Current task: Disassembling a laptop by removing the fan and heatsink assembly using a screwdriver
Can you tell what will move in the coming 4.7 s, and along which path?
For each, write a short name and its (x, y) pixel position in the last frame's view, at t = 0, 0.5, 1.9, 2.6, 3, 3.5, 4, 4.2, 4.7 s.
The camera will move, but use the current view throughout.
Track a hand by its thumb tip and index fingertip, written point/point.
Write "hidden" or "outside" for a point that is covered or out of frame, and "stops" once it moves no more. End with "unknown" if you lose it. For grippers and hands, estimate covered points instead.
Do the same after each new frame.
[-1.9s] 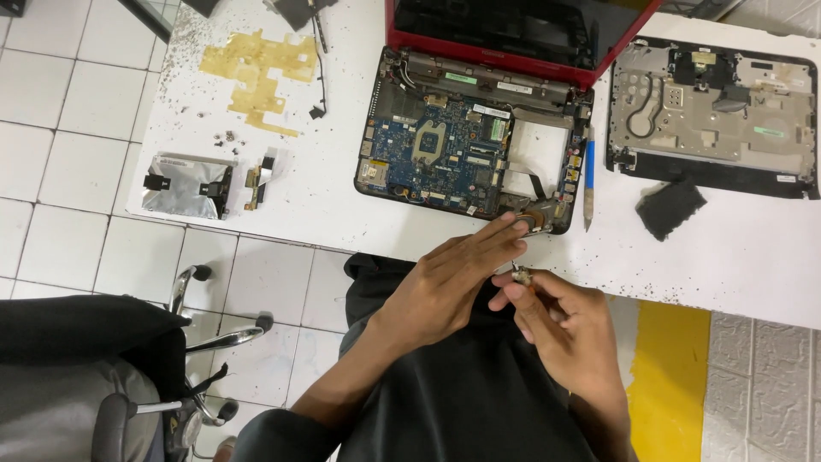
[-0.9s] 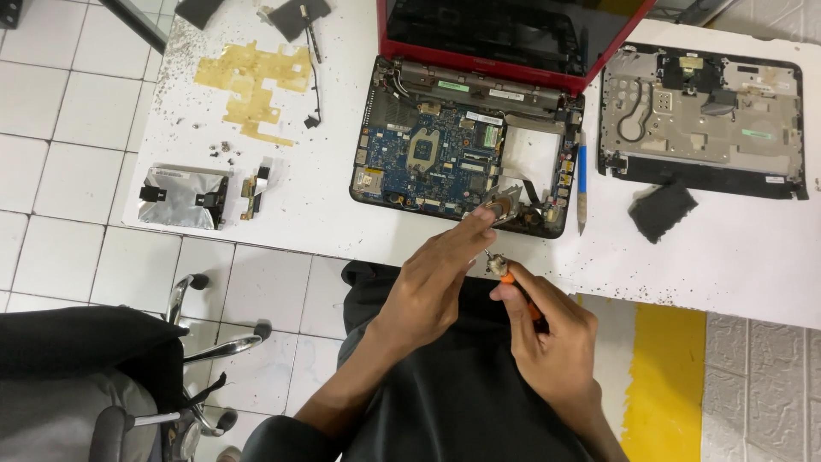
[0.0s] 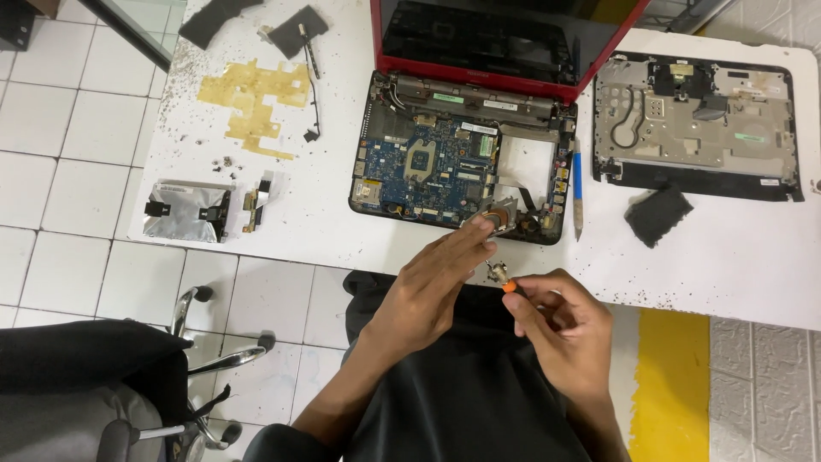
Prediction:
orange and black screwdriver: (512, 289) (515, 286) (558, 177) (544, 168) (548, 172) (543, 182) stops
laptop fan and heatsink assembly: (490, 223) (506, 216) (567, 82) (537, 84) (547, 93) (546, 102) (545, 102) (545, 107) (540, 114)
left hand: (468, 267)/(492, 245) (480, 267)/(508, 242) (533, 124)/(563, 93) (515, 136)/(530, 95) (517, 143)/(538, 107) (505, 140)/(538, 114) (507, 138)/(539, 111) (507, 141)/(537, 116) (511, 141)/(534, 128)
right hand: (507, 299)/(513, 288) (515, 298)/(510, 281) (554, 189)/(565, 174) (561, 180)/(534, 202) (561, 178)/(539, 194) (533, 193)/(545, 183) (528, 188)/(556, 172) (538, 186)/(546, 183) (551, 181)/(532, 189)

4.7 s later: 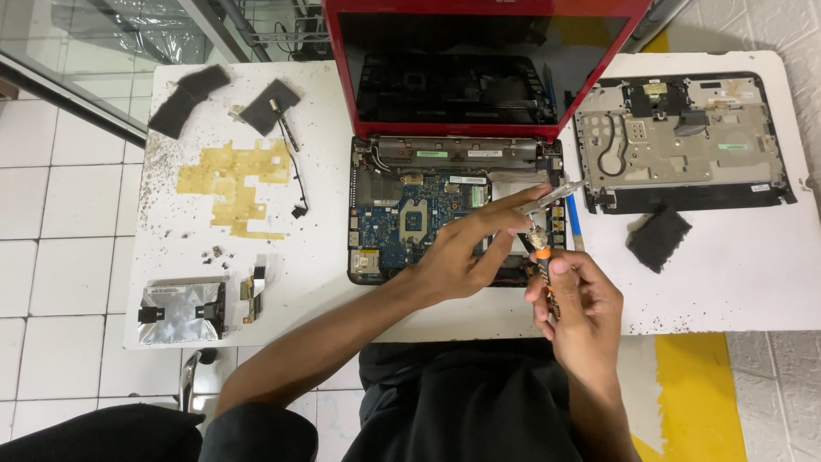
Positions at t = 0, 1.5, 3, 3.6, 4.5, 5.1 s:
orange and black screwdriver: (544, 258) (548, 248) (544, 244) (525, 249) (508, 242) (507, 243)
laptop fan and heatsink assembly: (535, 207) (531, 185) (527, 181) (518, 172) (534, 187) (535, 191)
left hand: (509, 233)/(531, 223) (539, 234)/(534, 223) (533, 225)/(536, 216) (491, 190)/(493, 201) (485, 199)/(493, 196) (493, 196)/(497, 193)
right hand: (555, 262)/(535, 265) (540, 255)/(549, 240) (548, 247)/(525, 249) (534, 251)/(511, 245) (507, 245)/(505, 228) (501, 248)/(508, 232)

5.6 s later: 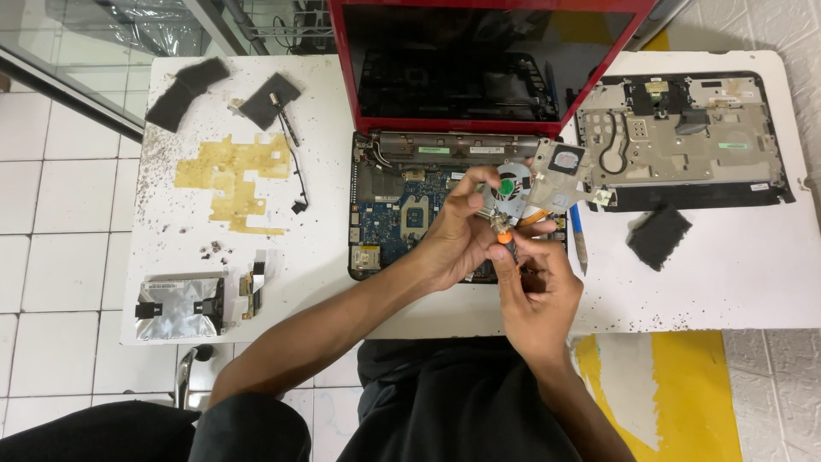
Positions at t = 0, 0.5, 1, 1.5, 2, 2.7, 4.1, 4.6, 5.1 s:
orange and black screwdriver: (507, 241) (537, 250) (529, 242) (539, 246) (535, 246) (534, 246) (529, 253) (529, 260) (525, 263)
laptop fan and heatsink assembly: (535, 185) (532, 176) (530, 183) (544, 192) (545, 197) (544, 200) (527, 188) (537, 191) (541, 193)
left hand: (487, 199)/(500, 179) (512, 197)/(519, 167) (507, 206)/(528, 172) (504, 200)/(531, 166) (503, 208)/(535, 174) (504, 218)/(546, 185) (502, 217)/(540, 187) (499, 222)/(543, 193) (503, 225)/(546, 195)
right hand: (500, 250)/(510, 240) (534, 260)/(538, 242) (523, 255)/(533, 232) (536, 258)/(549, 233) (533, 255)/(539, 236) (533, 255)/(539, 236) (535, 248)/(527, 262) (519, 264)/(518, 253) (533, 252)/(507, 265)

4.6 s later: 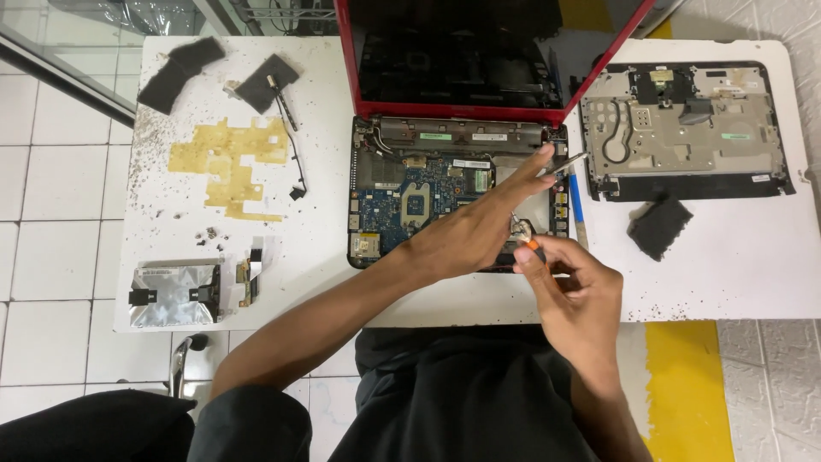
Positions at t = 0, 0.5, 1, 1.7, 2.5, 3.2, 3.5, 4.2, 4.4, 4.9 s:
orange and black screwdriver: (534, 248) (528, 250) (525, 251) (533, 247) (536, 249) (548, 249) (629, 248) (581, 225) stops
laptop fan and heatsink assembly: (544, 177) (548, 178) (548, 173) (550, 178) (555, 181) (554, 176) (562, 182) (570, 183) (575, 184) (580, 187)
left hand: (504, 208)/(550, 178) (507, 212)/(553, 181) (503, 210)/(553, 174) (508, 211)/(556, 179) (508, 211)/(560, 178) (513, 205)/(555, 170) (519, 194)/(544, 146) (517, 199)/(531, 155) (528, 198)/(542, 153) (535, 211)/(536, 178)
right hand: (523, 251)/(522, 240) (537, 240)/(510, 253) (544, 249)/(515, 257) (539, 244)/(528, 246) (557, 243)/(543, 258) (533, 241)/(553, 239) (584, 224)/(605, 228) (559, 214)/(570, 225) (551, 210)/(558, 224) (551, 200)/(555, 230)

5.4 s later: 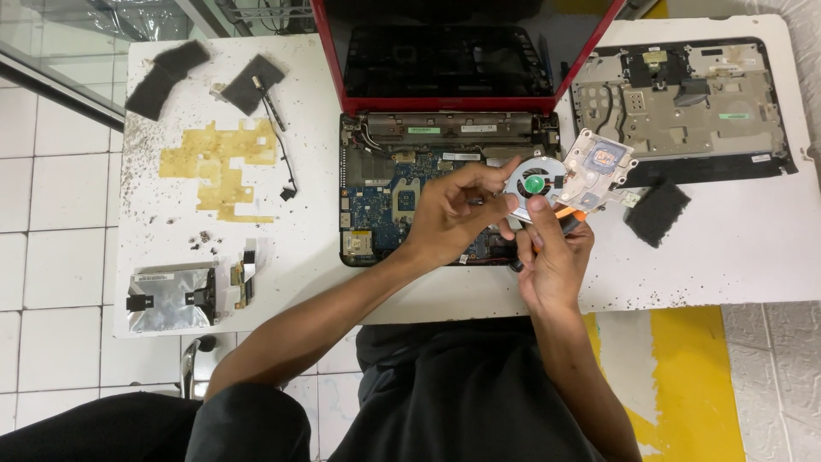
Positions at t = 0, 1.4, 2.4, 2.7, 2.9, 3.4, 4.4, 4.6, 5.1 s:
orange and black screwdriver: (573, 219) (571, 221) (581, 228) (581, 229) (581, 230) (565, 234) (519, 238) stops
laptop fan and heatsink assembly: (563, 181) (554, 170) (561, 177) (559, 180) (563, 180) (527, 156) (517, 170) (529, 174) (535, 175)
left hand: (514, 203)/(515, 180) (505, 194)/(497, 168) (516, 205)/(504, 185) (514, 203)/(505, 185) (519, 209)/(506, 182) (496, 182)/(483, 167) (496, 187)/(513, 167) (503, 194)/(515, 169) (502, 195)/(513, 171)
right hand: (534, 200)/(541, 225) (537, 201)/(544, 217) (535, 207)/(548, 221) (530, 205)/(546, 221) (532, 201)/(545, 222) (593, 223)/(529, 207) (520, 234)/(514, 211) stops

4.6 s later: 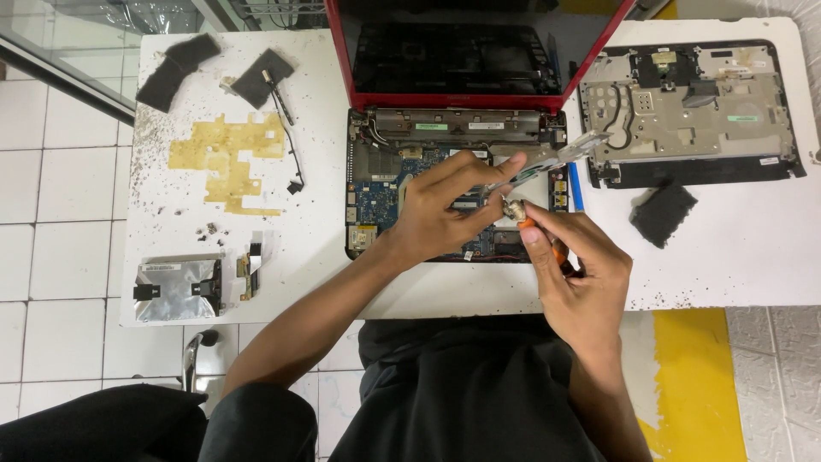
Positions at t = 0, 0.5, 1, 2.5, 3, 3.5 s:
left hand: (512, 186)/(525, 161) (510, 188)/(523, 163) (507, 186)/(523, 181) (506, 184)/(518, 163) (505, 187)/(524, 178) (510, 185)/(517, 173)
right hand: (530, 224)/(525, 201) (530, 223)/(524, 200) (547, 225)/(537, 206) (532, 220)/(540, 201) (542, 226)/(538, 208) (534, 226)/(538, 205)

